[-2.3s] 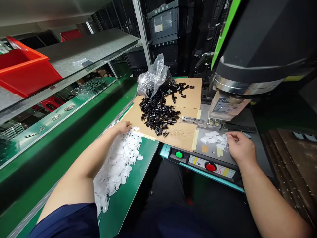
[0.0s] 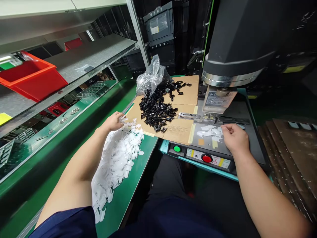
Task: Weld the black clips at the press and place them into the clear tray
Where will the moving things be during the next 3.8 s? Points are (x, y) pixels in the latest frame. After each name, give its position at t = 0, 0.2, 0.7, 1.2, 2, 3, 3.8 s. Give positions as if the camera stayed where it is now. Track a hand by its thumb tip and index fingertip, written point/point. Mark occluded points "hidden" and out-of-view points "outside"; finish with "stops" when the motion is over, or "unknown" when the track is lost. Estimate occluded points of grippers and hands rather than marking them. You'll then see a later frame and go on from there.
first handful of white plastic pieces: (122, 120) (128, 118) (200, 125) (208, 132) hidden hidden hidden
small pile of white plastic pieces: (210, 132) (210, 132) (210, 132) (210, 132) (206, 131) (210, 131) (203, 131)
left hand: (123, 124)/(125, 118) (129, 122)/(131, 116) (197, 130)/(203, 124) (213, 141)/(213, 126) (224, 137)/(221, 123) (208, 140)/(207, 125) (154, 126)/(152, 122)
right hand: (224, 128)/(222, 128) (224, 129)/(222, 128) (227, 129)/(224, 129) (226, 130)/(223, 130) (226, 130)/(223, 129) (209, 134)/(212, 124) (207, 139)/(211, 124)

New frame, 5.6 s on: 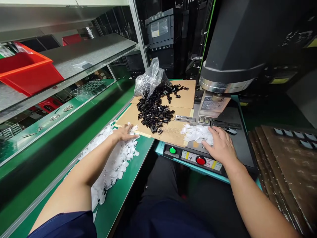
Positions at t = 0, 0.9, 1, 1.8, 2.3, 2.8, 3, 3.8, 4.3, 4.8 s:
second handful of white plastic pieces: (132, 131) (128, 127) (126, 124) (151, 117) (202, 131) hidden hidden hidden hidden hidden
small pile of white plastic pieces: (198, 134) (198, 134) (198, 134) (198, 134) (205, 137) (200, 135) (198, 135) (203, 137) (206, 137) (207, 137)
left hand: (138, 135)/(133, 125) (130, 129)/(129, 124) (129, 126)/(128, 121) (153, 120)/(154, 114) (202, 134)/(206, 127) (199, 142)/(199, 125) (194, 146)/(194, 124) (199, 150)/(197, 129) (199, 142)/(200, 133) (203, 137)/(207, 136)
right hand: (205, 141)/(209, 127) (206, 140)/(209, 128) (206, 140)/(210, 128) (206, 142)/(214, 127) (206, 143)/(213, 128) (205, 143)/(211, 128) (205, 143)/(210, 128) (220, 147)/(219, 142) (222, 148)/(216, 141) (214, 148)/(210, 144)

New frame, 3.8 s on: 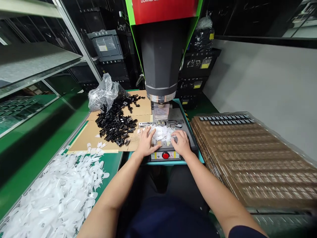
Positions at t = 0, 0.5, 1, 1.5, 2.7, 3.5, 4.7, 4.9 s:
small black clip: hidden hidden hidden hidden hidden hidden (129, 136) (137, 134)
left hand: (161, 145)/(155, 129) (159, 139)/(158, 132) (161, 134)/(163, 132) (156, 125)/(158, 124) (156, 128)/(158, 123) (162, 139)/(159, 128) (114, 144)/(115, 141) (116, 141)/(116, 137)
right hand: (173, 138)/(171, 134) (174, 138)/(170, 134) (170, 140)/(167, 138) (173, 130)/(171, 128) (169, 127)/(164, 122) (168, 130)/(166, 125) (133, 138)/(129, 136) (140, 136)/(136, 133)

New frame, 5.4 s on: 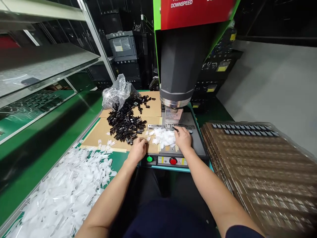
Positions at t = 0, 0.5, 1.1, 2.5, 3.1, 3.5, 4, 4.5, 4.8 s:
small pile of white plastic pieces: (164, 137) (164, 137) (164, 137) (169, 138) stops
small black clip: (145, 141) (165, 128) (169, 128) hidden hidden (169, 126) stops
left hand: (144, 145)/(147, 143) (164, 130)/(166, 128) (169, 130)/(169, 126) (164, 148)/(156, 132) (170, 149)/(162, 130) (173, 148)/(164, 131) stops
right hand: (176, 131)/(174, 128) (174, 130)/(172, 126) (176, 132)/(174, 126) (177, 145)/(180, 132) (177, 142)/(177, 133) (178, 140)/(176, 135) (179, 140)/(176, 136) (182, 136)/(179, 133) (180, 139)/(177, 136)

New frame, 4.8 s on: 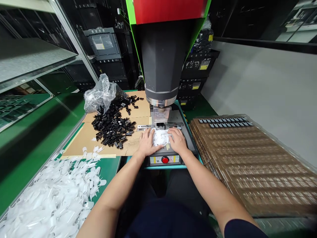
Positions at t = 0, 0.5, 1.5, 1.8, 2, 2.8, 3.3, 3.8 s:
right hand: (170, 136)/(167, 134) (164, 143)/(162, 139) (166, 140)/(161, 139) (165, 139)/(160, 138) (163, 138)/(160, 137) (161, 138)/(159, 134) (161, 138)/(157, 136) (161, 137)/(158, 137)

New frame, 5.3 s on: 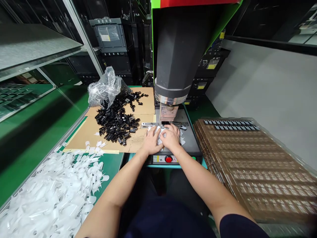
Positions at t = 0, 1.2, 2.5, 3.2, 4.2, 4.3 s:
left hand: (163, 143)/(160, 129) (164, 143)/(160, 128) (161, 136)/(160, 132) (163, 137)/(163, 134) (166, 147)/(162, 130) (167, 146)/(162, 130)
right hand: (161, 134)/(162, 136) (165, 130)/(166, 132) (170, 140)/(169, 132) stops

